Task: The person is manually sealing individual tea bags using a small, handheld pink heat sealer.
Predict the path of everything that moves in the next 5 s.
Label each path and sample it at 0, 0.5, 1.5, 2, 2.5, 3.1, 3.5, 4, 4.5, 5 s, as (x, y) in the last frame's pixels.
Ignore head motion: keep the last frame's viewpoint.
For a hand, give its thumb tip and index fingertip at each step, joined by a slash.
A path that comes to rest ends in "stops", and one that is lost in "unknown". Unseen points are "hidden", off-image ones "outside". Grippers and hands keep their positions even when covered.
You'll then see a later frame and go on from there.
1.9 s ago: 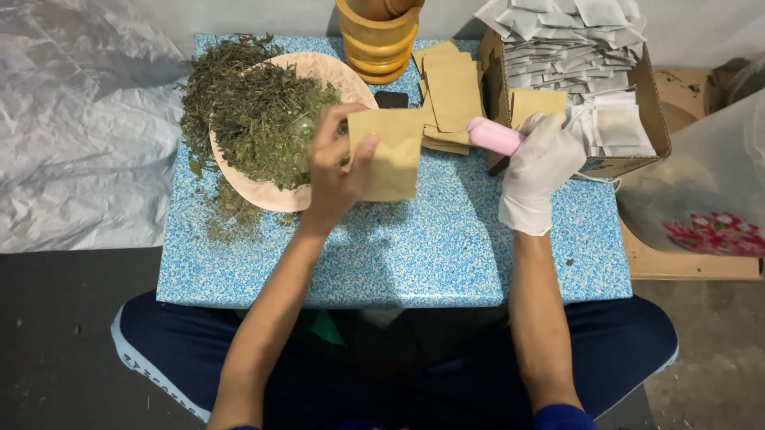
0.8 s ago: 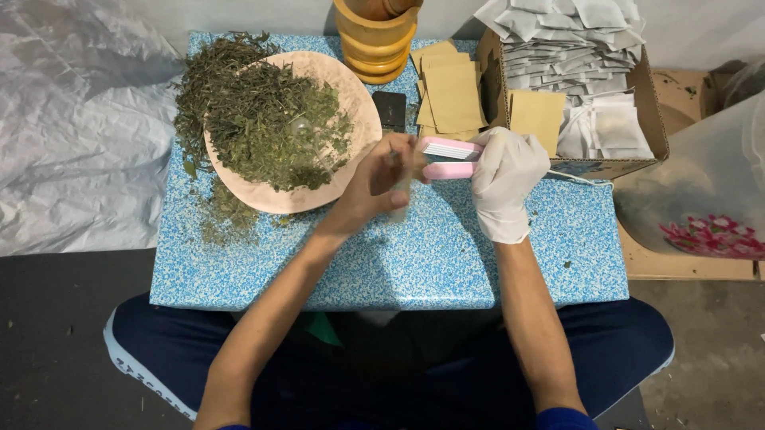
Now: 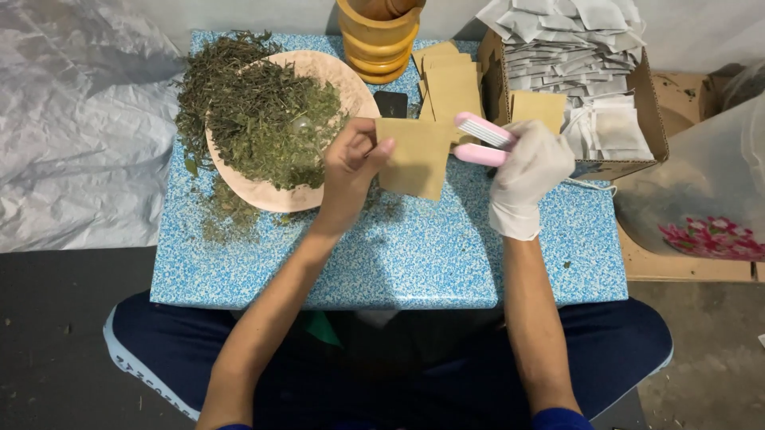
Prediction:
pink handheld heat sealer: (485, 142) (452, 156) (425, 179) (422, 178) (436, 167) (448, 162) (455, 160) (480, 152) (497, 147) (493, 172)
tan paper pouch: (414, 158) (426, 175) (424, 195) (423, 194) (435, 186) (431, 184) (427, 184) (427, 177) (427, 177) (397, 159)
left hand: (392, 143)/(390, 130) (424, 167)/(415, 157) (435, 192)/(422, 175) (431, 186)/(423, 177) (430, 181)/(426, 173) (426, 175)/(418, 177) (427, 173)/(414, 179) (420, 168)/(404, 176) (416, 167)/(400, 174) (380, 145)/(381, 156)
right hand: (526, 138)/(508, 138) (468, 148)/(476, 146) (466, 154)/(450, 171) (452, 159)/(450, 166) (457, 163)/(469, 163) (481, 142)/(467, 160) (489, 139)/(476, 157) (528, 132)/(494, 154) (546, 126)/(503, 151) (523, 168)/(507, 175)

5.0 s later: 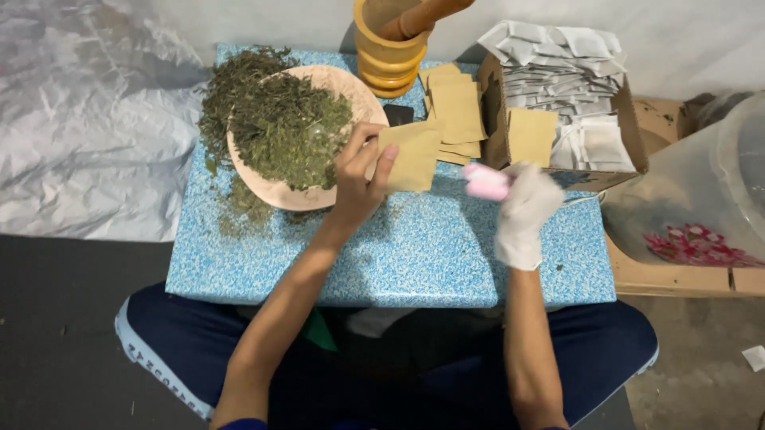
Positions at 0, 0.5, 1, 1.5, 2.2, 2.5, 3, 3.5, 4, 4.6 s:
pink handheld heat sealer: (490, 183) (427, 211) (431, 218) (445, 213) stops
tan paper pouch: (408, 156) (402, 151) (408, 158) (462, 171) (567, 109) (551, 120) (546, 127) (532, 125) stops
white tea bag: (604, 145) (604, 145) (604, 145) (604, 145) (604, 145) (604, 145) (604, 145) (604, 145) (614, 125) (616, 112)
left hand: (393, 143)/(392, 155) (385, 140)/(391, 147) (397, 143)/(399, 160) (457, 162)/(446, 165) (538, 142)/(551, 115) (538, 140)/(534, 133) (542, 146)/(526, 149) (587, 151)/(597, 141) (602, 141)/(602, 138) (593, 124)/(604, 105)
right hand: (520, 168)/(505, 176) (430, 191)/(451, 202) (450, 185)/(458, 194) (480, 166)/(493, 157) (585, 124)/(578, 103) (568, 130)/(560, 122) (565, 142)/(555, 138) (639, 132)/(645, 114) (611, 147)/(623, 142) (623, 133)/(632, 119)

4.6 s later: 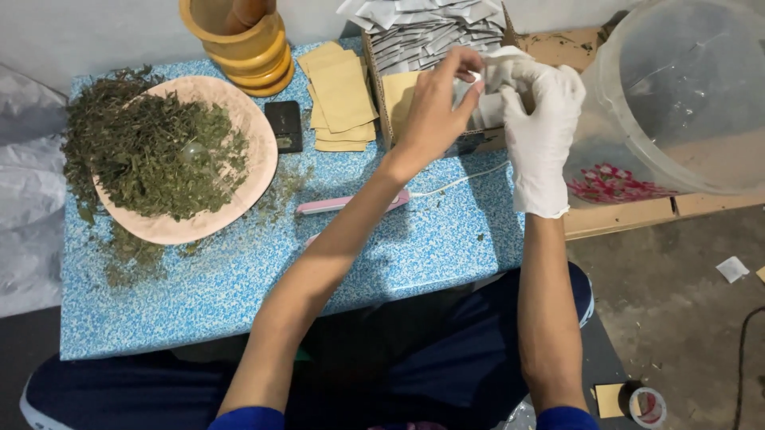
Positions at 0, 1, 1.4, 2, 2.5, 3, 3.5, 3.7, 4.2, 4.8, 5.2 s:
white tea bag: (496, 72) (330, 180) (307, 172) (322, 176) (324, 173) (316, 171) (314, 167) (316, 167) (318, 162) (314, 163) (326, 161)
left hand: (479, 88)/(482, 65) (322, 180)/(321, 171) (296, 173)/(289, 163) (303, 171)/(308, 163) (322, 180)/(309, 177) (337, 196)/(336, 184) (340, 192)/(338, 196) (337, 194)/(333, 196) (328, 197)/(334, 194) (342, 199)/(333, 195) (356, 222)/(353, 203)
right hand: (508, 94)/(511, 77) (349, 159)/(341, 166) (331, 158)/(324, 164) (349, 157)/(341, 152) (353, 150)/(347, 146) (337, 157)/(333, 157) (330, 160)/(327, 158) (334, 160)/(331, 158) (338, 152)/(338, 152) (331, 153)/(332, 158) (346, 143)/(345, 151)

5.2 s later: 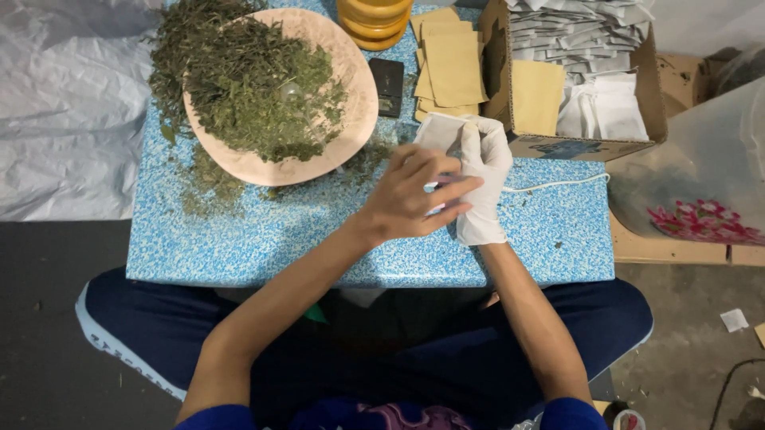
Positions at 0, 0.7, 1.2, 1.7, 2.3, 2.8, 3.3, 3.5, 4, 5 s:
pink handheld heat sealer: (438, 196) (438, 196) (438, 196) (438, 196) (438, 196) (438, 196) (438, 196) (438, 196) (432, 193) (451, 110)
white tea bag: (440, 134) (439, 129) (440, 130) (439, 129) (438, 133) (430, 124) (422, 122) (423, 123) (414, 120) (422, 123)
left hand: (472, 203)/(474, 184) (470, 209)/(474, 181) (467, 204)/(472, 180) (468, 200)/(468, 182) (430, 138)/(423, 110) (420, 122)/(417, 125) (413, 120)/(408, 120) (414, 120)/(408, 121) (402, 114)/(400, 116) (409, 116)/(415, 129)
right hand: (467, 120)/(462, 128) (468, 120)/(464, 126) (468, 120)/(464, 129) (467, 119)/(463, 129) (470, 122)/(462, 129) (472, 119)/(474, 104) (442, 154)/(456, 101) (418, 207)/(439, 133) (437, 202)/(442, 169) (423, 151)/(454, 112)

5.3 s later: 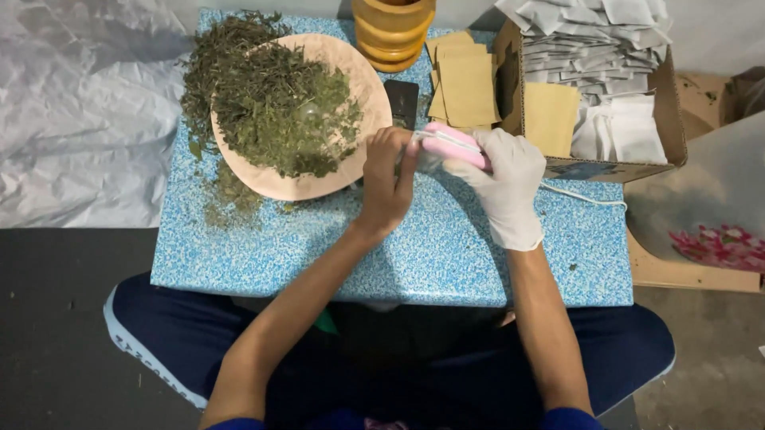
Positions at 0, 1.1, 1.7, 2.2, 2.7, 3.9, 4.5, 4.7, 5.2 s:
pink handheld heat sealer: (453, 145) (454, 149) (456, 152) (455, 152) (450, 158) (464, 172) (470, 179) (471, 178) (474, 173)
white tea bag: (433, 155) (432, 160) (430, 167) (431, 162) (424, 161) (443, 175) (446, 183) stops
left hand: (414, 142)/(423, 153) (421, 143)/(431, 149) (417, 144)/(423, 140) (422, 143)/(426, 140) (445, 166)/(442, 125) (462, 182)/(459, 159) (469, 188)/(457, 170) (467, 192)/(453, 171) (446, 175)/(439, 177)
right hand: (436, 173)/(466, 145) (433, 171)/(464, 142) (436, 170)/(468, 146) (437, 173)/(467, 146) (433, 172)/(464, 152) (506, 157)/(492, 161) (510, 148)/(493, 163) (519, 144)/(495, 165) (499, 155)/(503, 161)

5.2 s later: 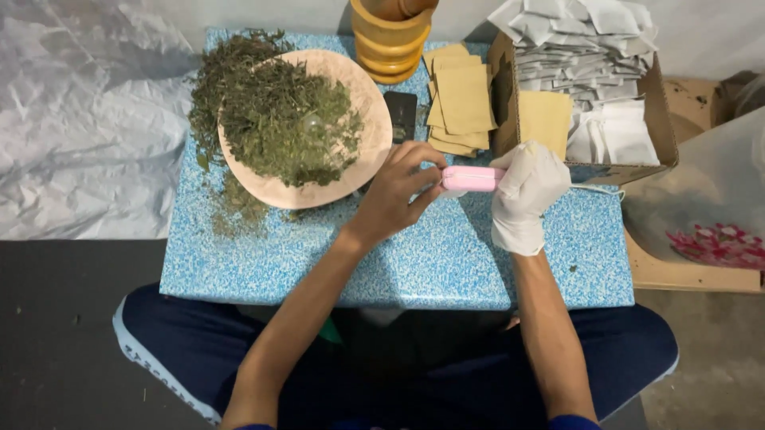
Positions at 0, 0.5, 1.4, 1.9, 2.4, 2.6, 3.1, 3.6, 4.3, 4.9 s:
pink handheld heat sealer: (472, 179) (472, 179) (474, 179) (477, 178) (478, 177) (480, 177) (483, 177) (484, 176) (513, 169) (501, 168)
white tea bag: (451, 191) (449, 191) (446, 188) (443, 185) (441, 183) (440, 181) (438, 178) (436, 175) (412, 154) (432, 169)
left hand: (446, 183)/(440, 186) (443, 180)/(435, 185) (444, 177)/(434, 182) (444, 176)/(430, 182) (444, 175)/(427, 180) (442, 172)/(426, 178) (439, 168)/(423, 176) (434, 167)/(419, 173) (409, 149)/(395, 162) (423, 161)/(410, 170)
right hand: (497, 163)/(502, 170) (501, 153)/(499, 169) (520, 145)/(501, 168) (519, 146)/(502, 168) (522, 145)/(503, 171) (523, 145)/(505, 169) (524, 144)/(505, 168) (523, 144)/(507, 169) (544, 142)/(537, 170) (551, 144)/(518, 158)

